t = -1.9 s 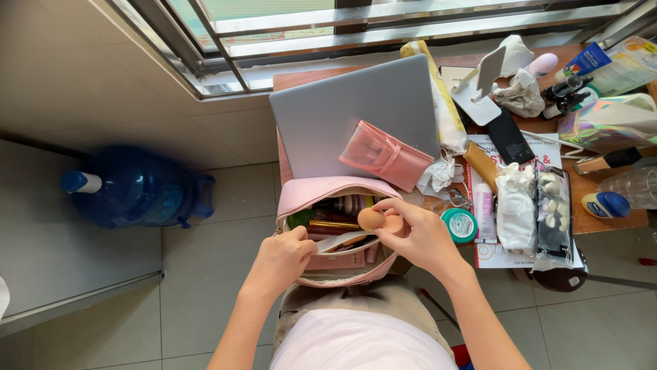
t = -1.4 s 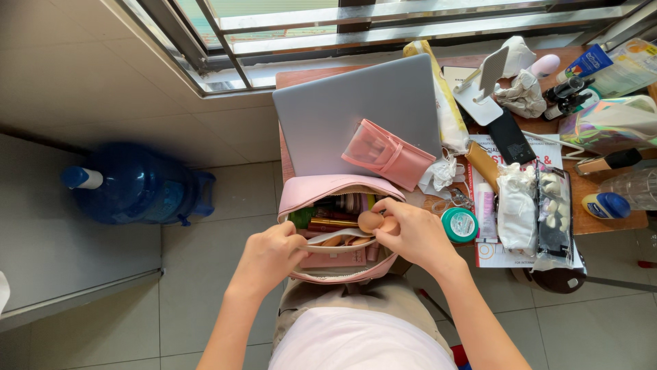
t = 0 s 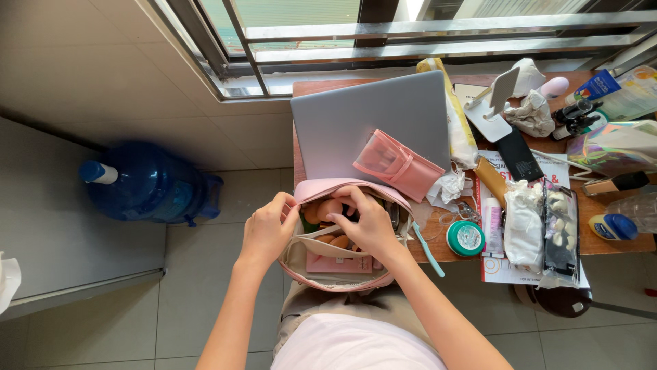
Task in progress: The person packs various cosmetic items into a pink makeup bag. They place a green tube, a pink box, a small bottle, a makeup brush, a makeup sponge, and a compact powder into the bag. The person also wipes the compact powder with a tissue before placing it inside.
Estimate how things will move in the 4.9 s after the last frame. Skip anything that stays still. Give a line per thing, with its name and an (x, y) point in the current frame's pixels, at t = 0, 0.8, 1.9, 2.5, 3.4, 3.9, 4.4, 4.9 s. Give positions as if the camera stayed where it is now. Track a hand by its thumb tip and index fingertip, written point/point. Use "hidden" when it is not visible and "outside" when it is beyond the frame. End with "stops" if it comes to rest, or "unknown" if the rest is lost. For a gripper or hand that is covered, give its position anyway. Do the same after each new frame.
pink makeup brush pouch: (398, 165) (398, 165) (365, 235) (419, 228) (423, 230) (426, 226) (427, 226) (349, 240)
small pink lip gloss: (377, 262) (377, 262) (377, 262) (347, 258) (351, 255) (347, 223) hidden hidden
left hand: (297, 207)/(292, 208) (305, 214)/(296, 202) (318, 230)/(314, 223) (325, 260)/(328, 260) (331, 259)/(335, 254) (336, 236)/(330, 230) (331, 222)/(336, 218) (306, 251)/(302, 248)
right hand: (332, 217)/(338, 196) (375, 201)/(378, 200) (399, 240)/(401, 230) (441, 242)/(452, 232) (442, 244)/(453, 236) (449, 241)/(459, 232) (450, 241)/(458, 231) (381, 256)/(383, 243)

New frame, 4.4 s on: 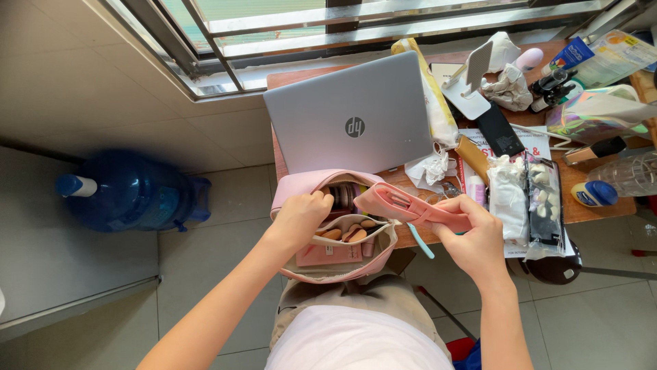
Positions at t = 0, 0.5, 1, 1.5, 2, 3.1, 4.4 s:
pink makeup brush pouch: (409, 208) (332, 228) (319, 250) (328, 240) (321, 253) (329, 253) hidden
left hand: (316, 213)/(320, 208) (292, 243)/(287, 240) (285, 223)/(284, 220) (284, 221)/(285, 218) (285, 215)/(281, 213) (305, 251)/(306, 249) (293, 240)/(284, 235)
right hand: (432, 221)/(439, 210) (365, 241)/(366, 228) (353, 251)/(344, 236) (372, 241)/(351, 227) (360, 247)/(350, 237) (337, 242)/(340, 236) (386, 239)/(398, 229)

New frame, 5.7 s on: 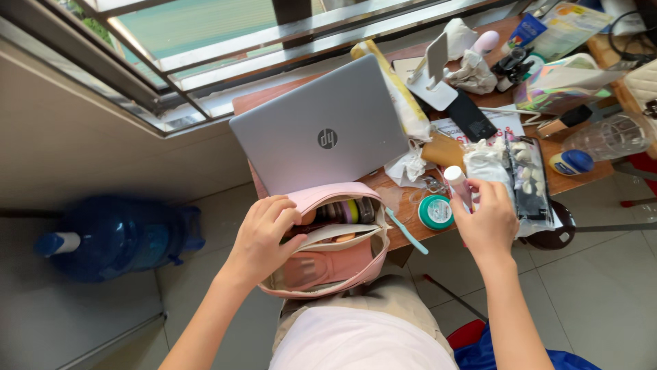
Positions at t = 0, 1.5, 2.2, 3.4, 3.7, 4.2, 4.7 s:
pink and white tube: (459, 188) (326, 277) stops
yellow and white wipes pack: (399, 95) (399, 95) (399, 95) (411, 105) stops
white phone stand: (435, 74) (435, 74) (435, 74) (432, 79) (475, 82) (501, 78) (501, 78)
left hand: (303, 237)/(296, 223) (315, 208)/(311, 199) (344, 171)/(345, 151) (344, 201)/(338, 181) (344, 197)/(340, 176) (344, 175)/(341, 162) (340, 155)/(338, 147)
right hand: (456, 199)/(467, 186) (429, 174)/(428, 177) (417, 129)/(431, 122) (422, 69)/(439, 37) (469, 64)/(495, 37) (432, 59)/(435, 53) (419, 90)/(413, 57)

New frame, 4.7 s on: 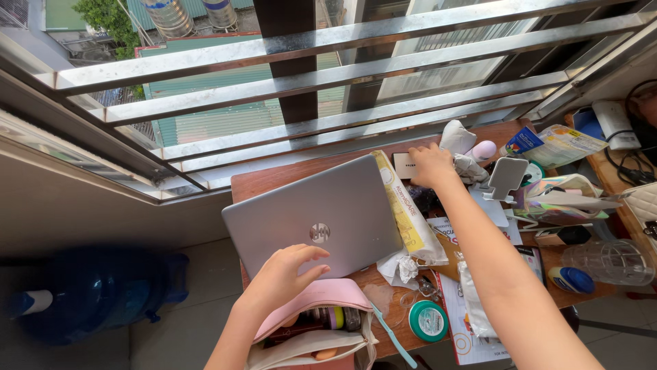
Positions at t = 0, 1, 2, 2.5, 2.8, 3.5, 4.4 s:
black and cream powder compact: (407, 165) (360, 264) (359, 283) (371, 281) (374, 280) (367, 284) (364, 292)
left hand: (326, 270)/(326, 258) (359, 262)/(366, 232) (330, 280)/(361, 266) (337, 282)/(365, 274) (338, 281)/(364, 269) (342, 266)/(377, 259) (330, 271)/(375, 265)
right hand: (416, 183)/(412, 151) (376, 283)/(390, 238) (403, 276)/(406, 299) (416, 272)/(395, 278) (419, 271)/(396, 278) (403, 290)/(394, 268) (392, 302)/(389, 274)

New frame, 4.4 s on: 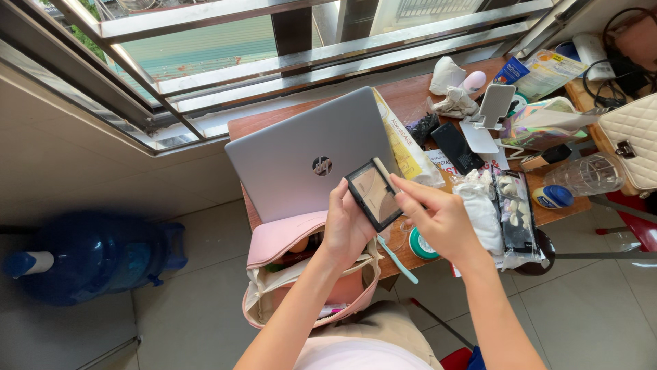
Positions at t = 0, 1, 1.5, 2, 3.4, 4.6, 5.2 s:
black and cream powder compact: (376, 194) (373, 198) (377, 204) (375, 215) (358, 250) (344, 255) (368, 249)
left hand: (344, 180)/(383, 176) (354, 186)/(389, 183) (369, 203)/(364, 179) (372, 232)/(350, 173) (287, 285)/(290, 276) (342, 258)/(341, 237) (341, 270)/(360, 233)
right hand: (402, 201)/(397, 181) (376, 227)/(378, 192) (384, 225)/(383, 192) (373, 251)/(385, 190) (366, 259)/(363, 243) (360, 259)/(362, 257) (404, 221)/(407, 236)

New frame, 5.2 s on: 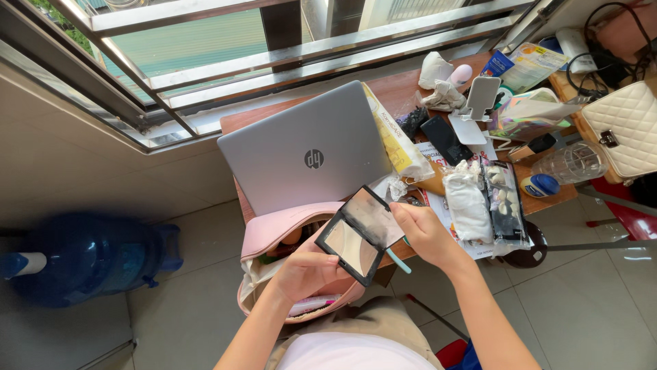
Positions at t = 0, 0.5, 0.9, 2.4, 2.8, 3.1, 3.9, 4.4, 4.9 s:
black and cream powder compact: (359, 236) (358, 227) (366, 209) (345, 239) (354, 243) (354, 246) (350, 246) (356, 244) (359, 239)
crumpled white tissue: (393, 188) (393, 188) (393, 188) (406, 191) (358, 197) (354, 196) (342, 212) (345, 211) (353, 209)
left hand: (333, 257)/(352, 221) (330, 210)/(358, 189) (325, 185)/(365, 183) (315, 222)/(337, 227) (341, 229)/(350, 212) (345, 236)/(352, 212) (346, 238)/(354, 215) (348, 234)/(355, 216) (351, 229)/(357, 211)
right hand: (394, 208)/(398, 224) (377, 223)/(373, 211) (391, 199)/(390, 190) (406, 187)/(410, 189) (359, 206)/(354, 194) (355, 211)/(346, 193) (354, 230)/(338, 219) (359, 227)/(342, 219) (365, 219)/(354, 218)

